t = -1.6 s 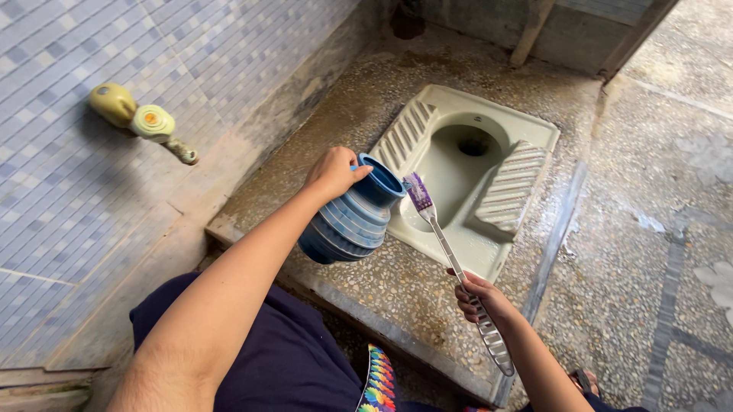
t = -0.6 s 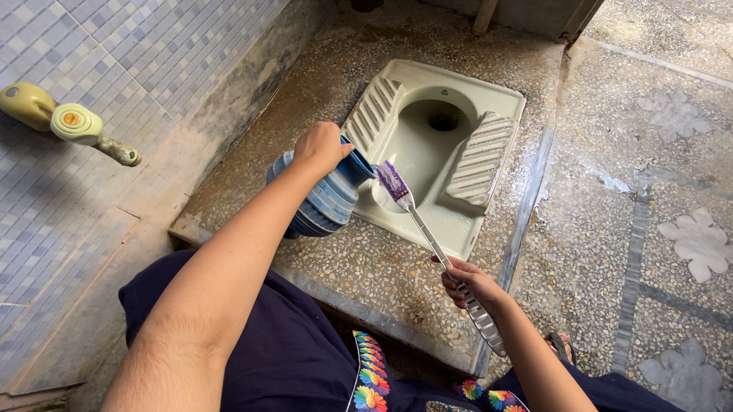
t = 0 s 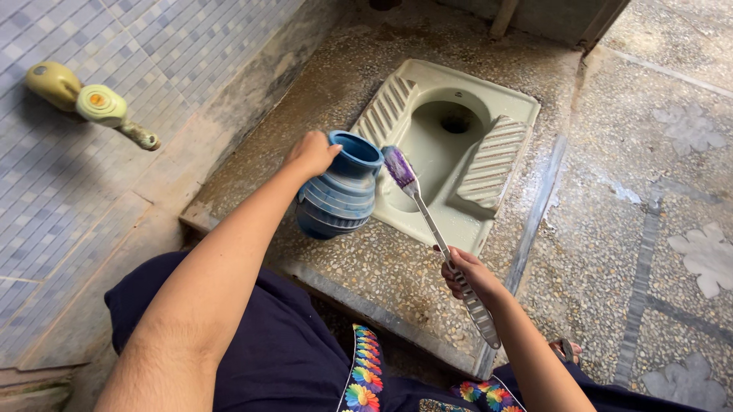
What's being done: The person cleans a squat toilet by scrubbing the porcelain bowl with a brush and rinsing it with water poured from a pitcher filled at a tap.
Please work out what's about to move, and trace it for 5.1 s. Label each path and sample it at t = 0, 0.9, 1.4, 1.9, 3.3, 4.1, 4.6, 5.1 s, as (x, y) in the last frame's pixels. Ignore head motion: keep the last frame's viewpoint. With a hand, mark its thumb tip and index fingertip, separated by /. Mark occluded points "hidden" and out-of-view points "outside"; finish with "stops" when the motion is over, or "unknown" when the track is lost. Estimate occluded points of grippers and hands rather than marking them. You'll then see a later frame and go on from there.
blue plastic pitcher with spout: (338, 189) (206, 193) (213, 175) (174, 230) (131, 204) (139, 201) (161, 204) (209, 200)
white toilet brush with purple bristles: (438, 237) (321, 205) (308, 193) (305, 188) (335, 160) (275, 216) (325, 190) (343, 181)
left hand: (340, 148)/(325, 155) (184, 191)/(190, 204) (179, 172)/(183, 184) (121, 209)/(130, 224) (71, 190)/(84, 206) (78, 181)/(91, 198) (114, 182)/(122, 200) (171, 182)/(181, 196)
right hand: (450, 251)/(434, 249) (361, 220)/(345, 200) (337, 209)/(326, 193) (326, 205)/(320, 189) (349, 184)/(341, 165) (298, 226)/(298, 217) (352, 213)/(346, 195) (360, 204)/(358, 184)

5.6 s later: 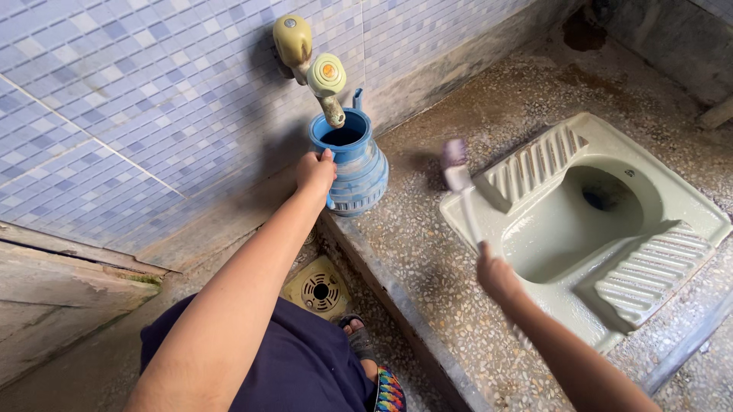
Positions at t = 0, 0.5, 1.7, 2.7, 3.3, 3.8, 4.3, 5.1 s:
blue plastic pitcher with spout: (352, 167) (357, 163) (350, 172) (350, 172) (355, 166) (349, 174) (345, 195) (345, 195)
white toilet brush with purple bristles: (475, 231) (479, 259) (486, 240) (492, 236) (457, 238) (446, 245) (439, 219) (531, 182)
left hand: (330, 150)/(332, 165) (334, 161)/(333, 165) (343, 92)/(312, 56) (340, 101)/(301, 59) (339, 193)/(323, 182) (319, 189)/(310, 175) (324, 89)/(352, 61) (417, 88)/(429, 11)
right hand: (483, 262)/(488, 246) (491, 294)/(494, 273) (493, 272)/(498, 254) (492, 265)/(500, 249) (467, 271)/(474, 252) (465, 275)/(467, 255) (462, 245)/(465, 229) (522, 200)/(530, 198)

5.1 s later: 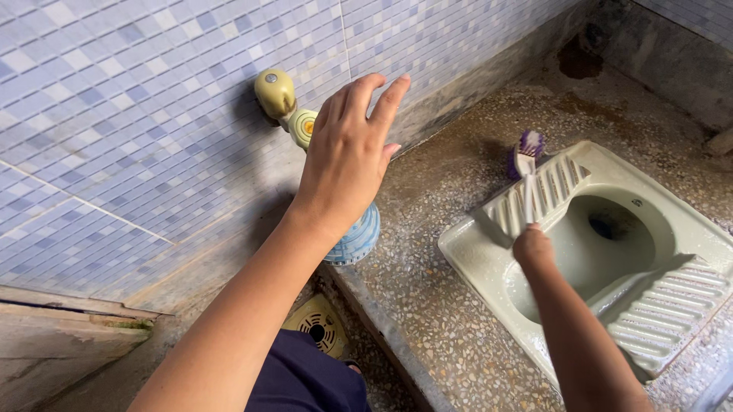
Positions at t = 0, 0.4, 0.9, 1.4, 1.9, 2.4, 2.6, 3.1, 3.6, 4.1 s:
white toilet brush with purple bristles: (530, 213) (484, 240) (509, 281) (501, 336) (448, 348) (461, 310) (476, 305) (538, 342) (530, 264) (521, 292)
left hand: (398, 145)/(404, 75) (419, 160)/(425, 107) (448, 176)/(454, 119) (468, 260)/(456, 201) (426, 270)/(413, 240) (463, 270)/(453, 238) (475, 273)/(467, 242) (469, 274)/(462, 240) (463, 277)/(459, 238) (478, 281)/(475, 238)
right hand: (522, 232)/(531, 229) (496, 271)/(506, 266) (515, 314)/(522, 311) (529, 374)/(534, 357) (477, 394)/(482, 383) (477, 346)/(482, 343) (490, 341)/(497, 339) (534, 377)/(542, 346) (532, 302)/(539, 277) (530, 342)/(534, 307)

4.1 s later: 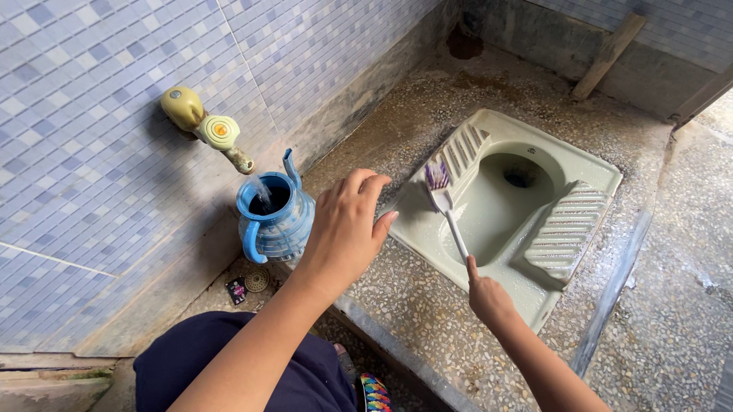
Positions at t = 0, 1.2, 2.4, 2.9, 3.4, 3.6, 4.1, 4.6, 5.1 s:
white toilet brush with purple bristles: (460, 244) (460, 237) (457, 198) (483, 182) (483, 173) (482, 174) (501, 170) (477, 190) (474, 224)
left hand: (393, 214)/(384, 180) (437, 225)/(411, 216) (401, 206)/(399, 170) (412, 193)/(412, 162) (416, 192)/(419, 166) (415, 193)/(417, 168) (415, 193)/(418, 170) (417, 195)/(420, 172) (373, 168)/(372, 145)
right hand: (476, 284)/(474, 254) (473, 276)/(474, 244) (464, 227)/(464, 205) (487, 214)/(492, 193) (487, 203)/(490, 182) (485, 200)/(488, 181) (493, 191)/(501, 175) (477, 219)/(483, 197) (475, 256)/(484, 231)

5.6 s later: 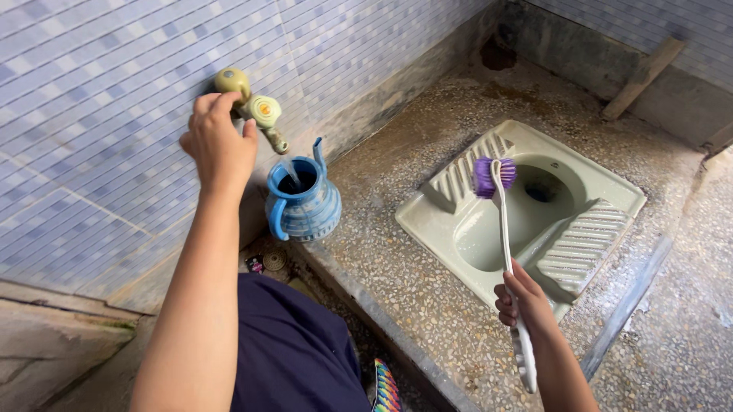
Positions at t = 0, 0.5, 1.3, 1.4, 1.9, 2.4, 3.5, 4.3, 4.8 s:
white toilet brush with purple bristles: (507, 259) (459, 254) (459, 263) (479, 247) (449, 220) (451, 189) (442, 232) (454, 202) (446, 206)
left hand: (254, 126)/(241, 97) (262, 132)/(244, 99) (350, 149)/(347, 114) (352, 147)/(349, 112) (357, 140)/(354, 105) (353, 141)/(351, 106) outside/(333, 374) outside outside/(28, 383)
right hand: (507, 275)/(501, 255) (481, 269)/(451, 253) (481, 293)/(476, 272) (490, 280)/(486, 259) (457, 241)/(454, 224) (453, 205)/(455, 193) (463, 257)/(458, 236) (458, 223)/(462, 205) (452, 228)/(454, 211)

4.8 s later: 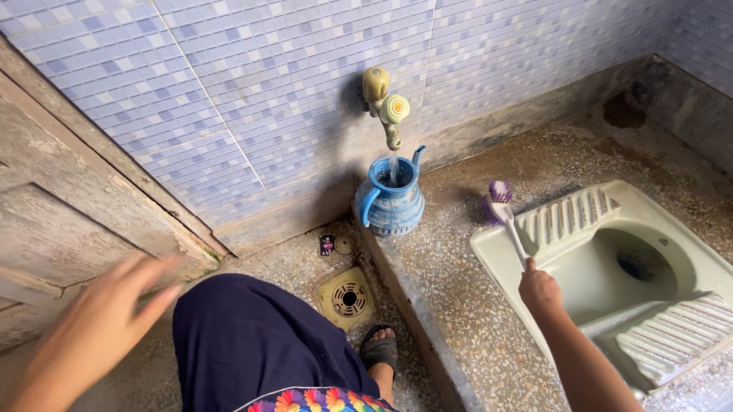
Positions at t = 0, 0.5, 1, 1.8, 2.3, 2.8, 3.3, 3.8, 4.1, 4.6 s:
white toilet brush with purple bristles: (519, 248) (531, 243) (522, 229) (482, 231) (494, 241) (480, 235) (512, 221) (565, 207) (487, 243) (563, 350)
round pale green tap knob with orange center: (395, 108) (395, 108) (410, 104) (405, 103) (402, 103) (400, 110) stops
left hand: (185, 293)/(178, 265) (362, 122)/(344, 96) (421, 110)/(398, 100) (413, 108)/(394, 100) (395, 119)/(407, 117) (441, 125)/(444, 83) (528, 156)/(512, 119) (549, 146)/(534, 113) (527, 142)/(512, 114) (480, 136)/(471, 113)
right hand: (519, 272)/(526, 256) (529, 269)/(536, 254) (523, 255)/(529, 237) (491, 258)/(496, 241) (499, 265)/(504, 252) (486, 257)/(492, 248) (514, 242)/(517, 232) (554, 219)/(560, 218) (497, 278)/(503, 255) (577, 391)/(586, 366)

